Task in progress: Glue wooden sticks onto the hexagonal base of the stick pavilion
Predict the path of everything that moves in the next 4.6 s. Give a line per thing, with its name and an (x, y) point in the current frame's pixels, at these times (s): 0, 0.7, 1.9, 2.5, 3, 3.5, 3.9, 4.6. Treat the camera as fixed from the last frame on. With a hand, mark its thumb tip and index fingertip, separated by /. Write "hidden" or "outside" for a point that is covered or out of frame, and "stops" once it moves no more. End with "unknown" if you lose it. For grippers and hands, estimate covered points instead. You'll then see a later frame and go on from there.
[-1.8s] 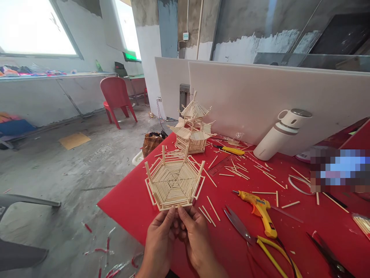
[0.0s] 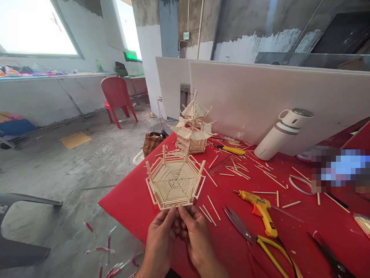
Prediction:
left hand: (178, 209)/(178, 214) (178, 208)/(178, 215) (179, 211)/(178, 216) (208, 240)/(210, 238) (209, 229)/(217, 227) (216, 230)/(221, 227) (215, 229)/(214, 231) (207, 225)/(208, 235)
right hand: (181, 205)/(178, 212) (180, 205)/(179, 212) (180, 207)/(181, 214) (218, 235)/(212, 228) (221, 227)/(216, 226) (232, 227)/(223, 225) (227, 231)/(222, 229) (270, 277)/(253, 243)

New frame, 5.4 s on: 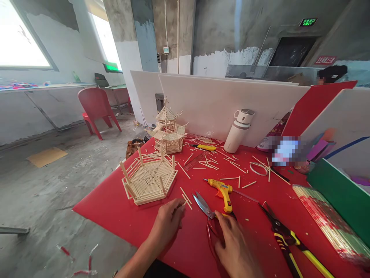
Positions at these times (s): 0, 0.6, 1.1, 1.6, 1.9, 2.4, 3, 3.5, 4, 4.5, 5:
thin wooden stick: (183, 205) (196, 190) (198, 173) (196, 173) (196, 172) hidden hidden hidden hidden hidden hidden
bunch of short wooden stick pieces: hidden hidden hidden hidden hidden hidden (192, 163) (192, 162) (194, 156) (196, 157) (198, 155)
left hand: (184, 205)/(186, 210) (197, 193)/(198, 197) (198, 177)/(199, 179) (197, 169)/(194, 164) (190, 158)/(190, 156) (183, 159)/(189, 156) (185, 159)/(191, 157) (192, 157)/(192, 156) (196, 154)/(196, 159) (197, 153)/(198, 161) (199, 154)/(201, 160)
right hand: (223, 236)/(215, 213) (235, 203)/(235, 194) (206, 157)/(204, 158) (184, 143)/(185, 140) (183, 140)/(183, 138) (190, 145)/(189, 147) (190, 143)/(190, 144) (191, 156)/(190, 158) (196, 154)/(192, 155) (195, 153)/(196, 155) (196, 150)/(196, 154)

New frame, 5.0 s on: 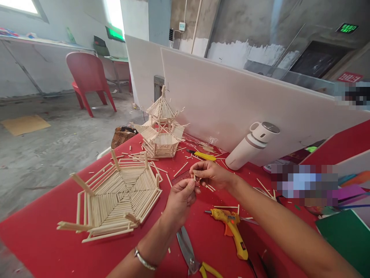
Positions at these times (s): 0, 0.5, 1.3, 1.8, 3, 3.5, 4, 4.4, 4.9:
bunch of short wooden stick pieces: (194, 180) (181, 191) (183, 191) (182, 188) (183, 189) (183, 189) (183, 188) (183, 190) (181, 188)
left hand: (196, 181)/(197, 186) (185, 181)/(187, 182) (176, 179)/(182, 177) (177, 179)/(182, 177) (179, 179)/(183, 178) (179, 179)/(184, 177) (178, 178)/(183, 176) (178, 180)/(183, 178) (176, 179)/(180, 176)
right hand: (193, 174)/(191, 175) (180, 177)/(184, 180) (184, 165)/(181, 166) (177, 146)/(178, 143) (199, 153)/(197, 150) (201, 153)/(198, 152) (196, 153)/(197, 150) (189, 176)/(190, 174) (186, 155)/(188, 154)

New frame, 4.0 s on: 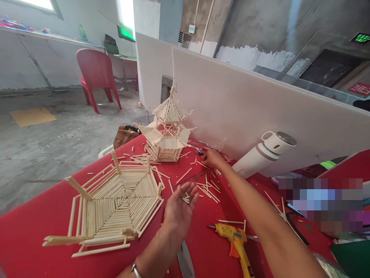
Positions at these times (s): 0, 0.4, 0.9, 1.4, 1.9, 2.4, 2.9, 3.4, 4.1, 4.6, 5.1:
bunch of short wooden stick pieces: (186, 198) (186, 199) (184, 197) (188, 203) (191, 203) (191, 204) (190, 228) (148, 196) (108, 165) (103, 167) (100, 164)
left hand: (181, 186)/(187, 184) (181, 188)/(187, 186) (179, 186)/(184, 184) (185, 190)/(190, 189) (187, 189)/(192, 189) (186, 190)/(193, 190) (192, 209)/(193, 211) outside (115, 158)/(116, 156) (107, 159)/(112, 156) (102, 155)/(106, 153)
right hand: (200, 159)/(201, 155) (193, 183)/(194, 182) (190, 159)/(192, 158) (217, 164)/(218, 164) (212, 169)/(213, 165) (210, 169)/(212, 167) (187, 210)/(190, 215) (118, 154)/(118, 156) (128, 150)/(131, 148) (133, 152)/(131, 155) (124, 153)/(130, 150)

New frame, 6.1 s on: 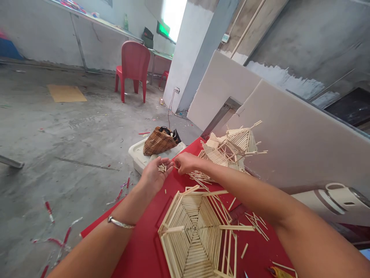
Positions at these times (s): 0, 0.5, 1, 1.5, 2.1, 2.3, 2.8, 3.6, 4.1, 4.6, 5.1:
bunch of short wooden stick pieces: (162, 168) (164, 164) hidden outside outside outside outside outside outside outside outside
left hand: (161, 160)/(166, 158) (164, 157)/(168, 154) outside outside outside outside outside outside outside outside outside
right hand: (182, 173)/(179, 172) (216, 173)/(213, 173) unknown

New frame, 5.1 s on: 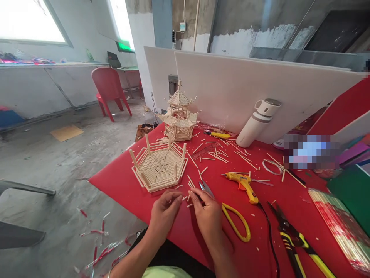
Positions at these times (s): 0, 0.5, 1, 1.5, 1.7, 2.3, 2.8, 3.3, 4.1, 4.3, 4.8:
yellow hot glue gun: (244, 183) (244, 183) (244, 183) (244, 183) (240, 178) (243, 180) (214, 189) (208, 189) stops
short wooden stick piece: (189, 196) (178, 194) (171, 193) (173, 190) (177, 191) (174, 189) (176, 186) stops
left hand: (183, 198)/(179, 193) (176, 196)/(176, 196) (168, 192)/(168, 193) (173, 192)/(172, 190) (176, 193)/(176, 193) (175, 192)/(174, 192) (176, 188)/(175, 189) (179, 187)/(177, 191) stops
right hand: (193, 193)/(189, 190) (184, 196)/(178, 194) (180, 205)/(175, 206) (203, 197)/(200, 195) (242, 192)/(241, 182) (247, 190)/(248, 185) (206, 202)/(214, 194) (195, 197)/(208, 195) (203, 200)/(209, 196) stops

